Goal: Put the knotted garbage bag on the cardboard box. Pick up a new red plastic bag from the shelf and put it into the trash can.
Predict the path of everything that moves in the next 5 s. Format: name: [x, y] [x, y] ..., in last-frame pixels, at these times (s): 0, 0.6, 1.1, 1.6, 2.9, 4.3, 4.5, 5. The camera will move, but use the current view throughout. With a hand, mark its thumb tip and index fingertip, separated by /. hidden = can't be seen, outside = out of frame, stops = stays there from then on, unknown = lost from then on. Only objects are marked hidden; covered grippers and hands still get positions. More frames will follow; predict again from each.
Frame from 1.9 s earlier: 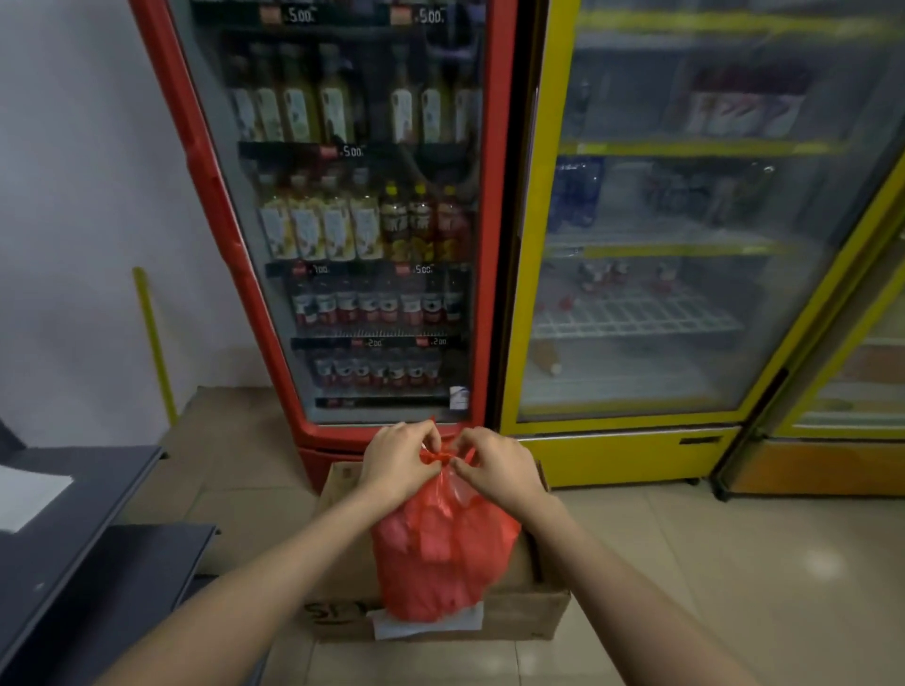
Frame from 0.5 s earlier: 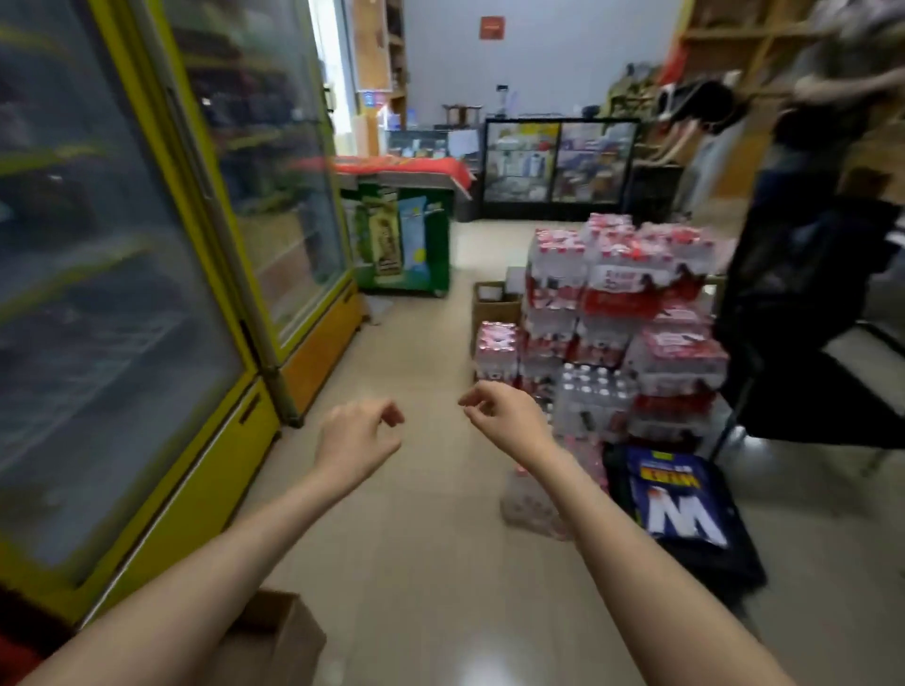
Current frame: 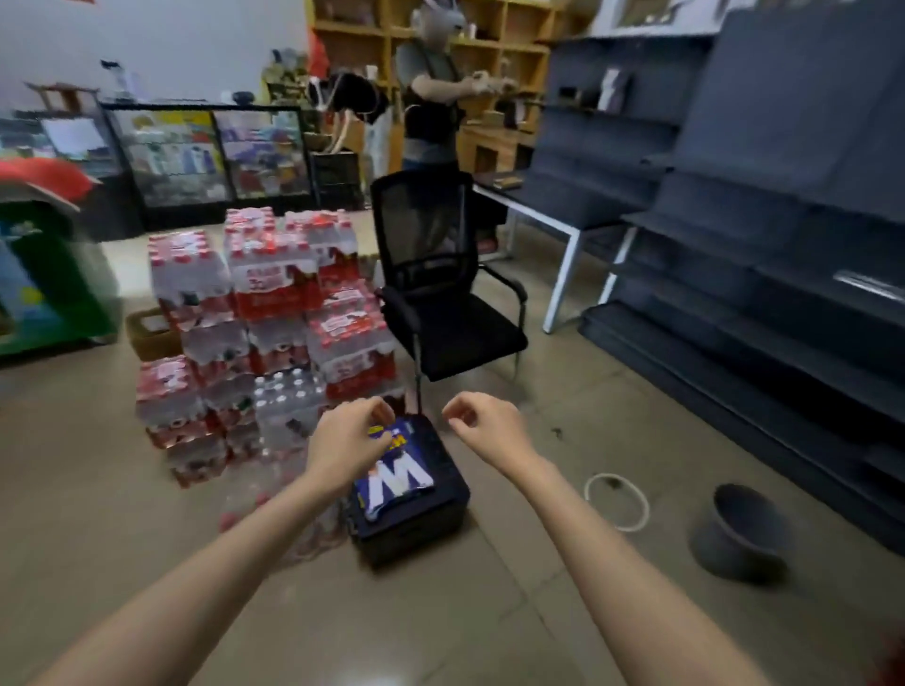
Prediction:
empty red plastic bag: hidden outside outside outside outside [890, 526] [832, 487] [754, 513]
left hand: [386, 436]/[389, 424] [741, 390]/[748, 384] outside outside outside [857, 518]/[858, 517] [809, 495]/[808, 494] [753, 510]/[746, 506]
right hand: [454, 424]/[444, 419] [803, 422]/[791, 413] outside outside outside [867, 541]/[870, 534] [825, 515]/[827, 512] [777, 518]/[781, 517]

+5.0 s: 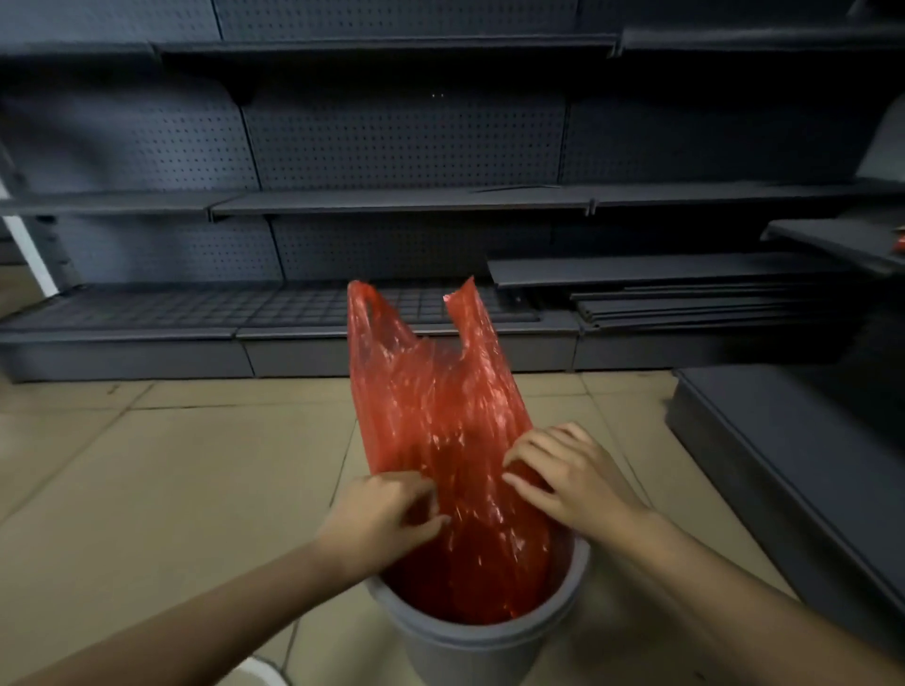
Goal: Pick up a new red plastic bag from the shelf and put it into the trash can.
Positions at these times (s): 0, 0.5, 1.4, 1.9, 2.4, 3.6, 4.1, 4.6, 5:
empty red plastic bag: [455, 467] [466, 505] [466, 515] [472, 532] [474, 547] [474, 550] [470, 523] [466, 516] [466, 513]
left hand: [453, 513]/[433, 509] [478, 375]/[473, 370] [418, 431]/[412, 428] [390, 498]/[401, 451] [374, 592]/[371, 565] [435, 533]/[443, 528] [434, 498]/[437, 449] [439, 497]/[429, 419] [433, 494]/[422, 418]
right hand: [503, 475]/[508, 465] [486, 407]/[487, 402] [529, 453]/[532, 443] [586, 505]/[584, 480] [585, 565]/[565, 527] [513, 513]/[503, 509] [507, 486]/[506, 467] [497, 476]/[491, 414] [511, 463]/[510, 422]

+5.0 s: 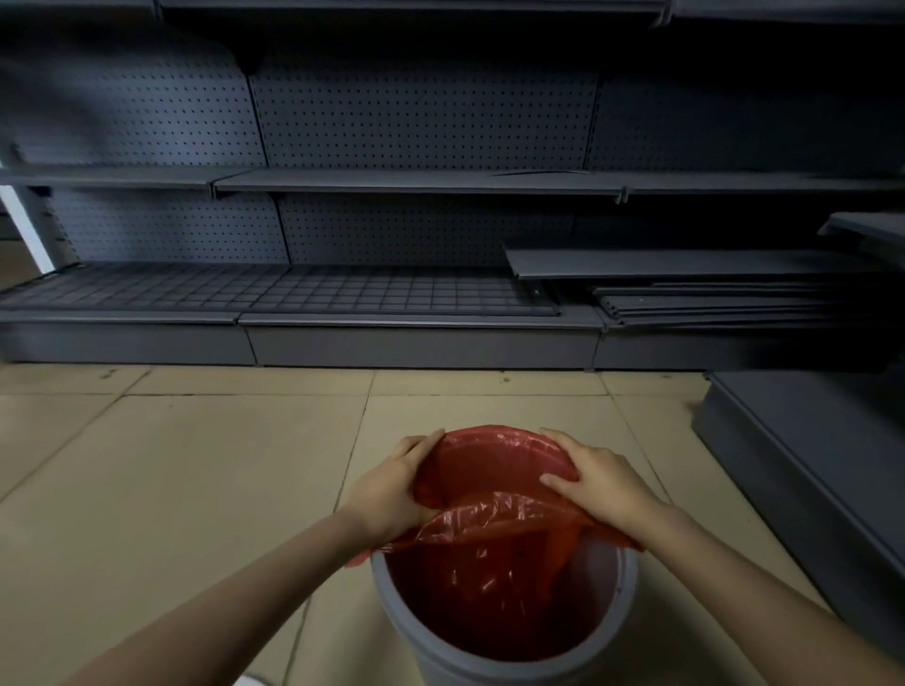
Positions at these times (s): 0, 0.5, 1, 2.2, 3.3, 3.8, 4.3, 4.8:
empty red plastic bag: [491, 530] [492, 550] [512, 572] [500, 588] [499, 527] [502, 528] [511, 577] [507, 591]
left hand: [455, 509]/[444, 422] [454, 533]/[453, 503] [443, 651]/[452, 646] [422, 473]/[421, 461] [421, 431]/[422, 439] [413, 443]/[423, 446] [400, 478]/[398, 475] [346, 569]/[354, 538]
right hand: [541, 475]/[539, 428] [531, 491]/[517, 464] [608, 611]/[604, 606] [577, 474]/[566, 454] [544, 429]/[552, 431] [555, 449]/[557, 454] [583, 471]/[580, 467] [625, 544]/[621, 513]

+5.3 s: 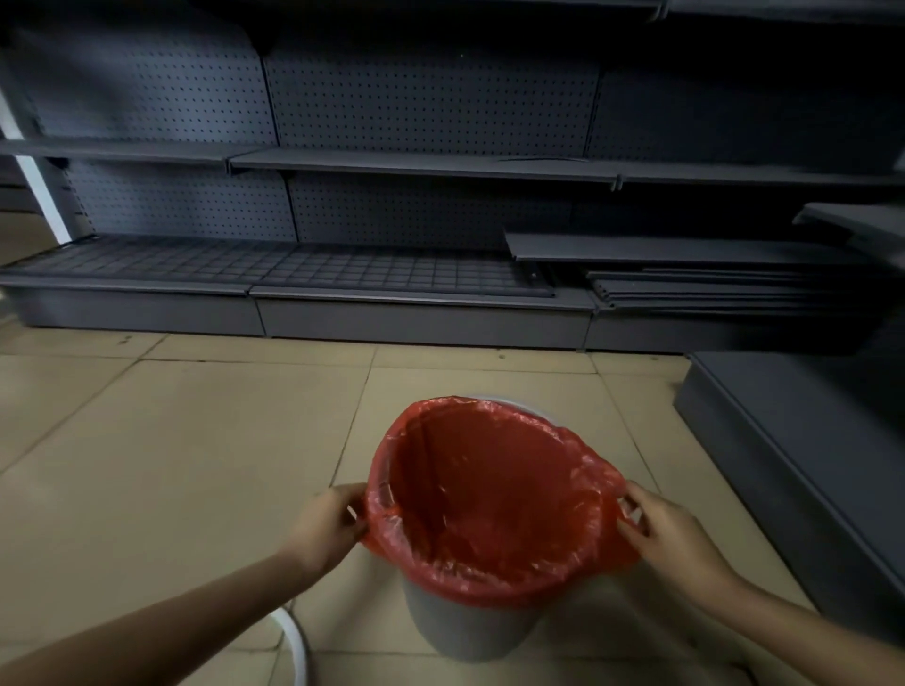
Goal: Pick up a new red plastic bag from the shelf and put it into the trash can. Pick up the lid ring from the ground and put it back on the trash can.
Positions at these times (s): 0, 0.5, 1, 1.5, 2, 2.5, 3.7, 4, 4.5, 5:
empty red plastic bag: [492, 498] [490, 502] [493, 502] [493, 501] [478, 487] stops
white trash can lid ring: [240, 661] [240, 661] [240, 661] [240, 661] [240, 661] [240, 661] outside [89, 659] [252, 495] [523, 508]
left hand: [360, 525]/[387, 518] [367, 458]/[382, 456] [440, 394]/[441, 392] [435, 389]/[435, 397] [393, 394]/[392, 405] [192, 507]/[193, 512] outside outside [164, 461]/[153, 430] [406, 450]/[403, 426]
right hand: [613, 523]/[598, 495] [610, 487]/[590, 477] [536, 419]/[537, 411] [553, 418]/[547, 422] [538, 398]/[540, 398] [302, 456]/[306, 454] [257, 611]/[258, 580] [245, 555]/[251, 518] [405, 401]/[379, 368] [608, 453]/[593, 408]

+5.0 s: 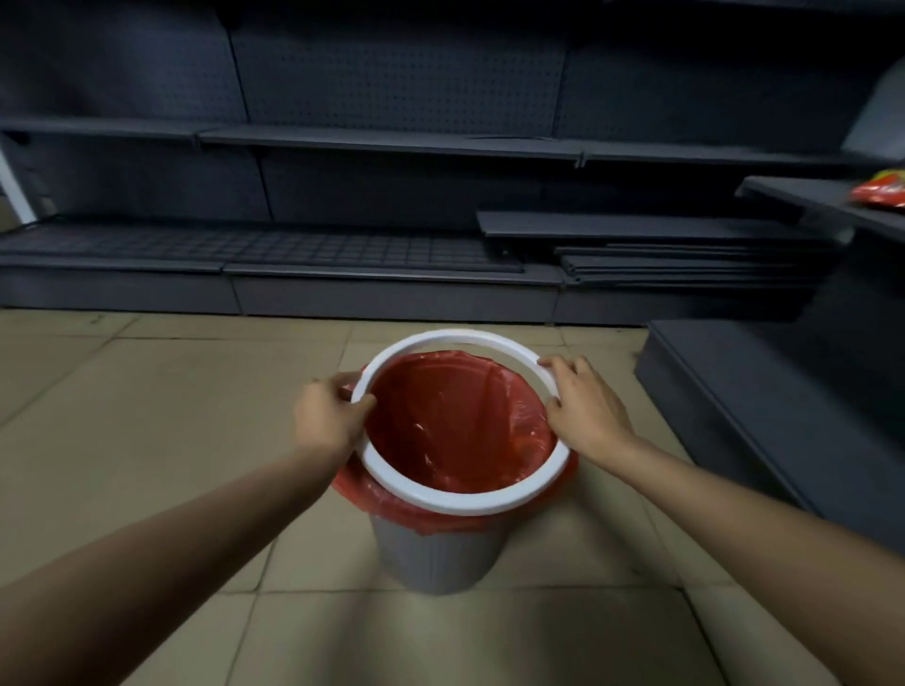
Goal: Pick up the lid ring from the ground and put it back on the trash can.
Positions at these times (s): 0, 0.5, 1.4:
white trash can lid ring: [460, 420] [441, 428] [436, 379]
left hand: [369, 395]/[367, 375] [350, 406]/[345, 383] [366, 358]/[361, 322]
right hand: [552, 395]/[541, 357] [529, 395]/[525, 361] [515, 362]/[514, 335]

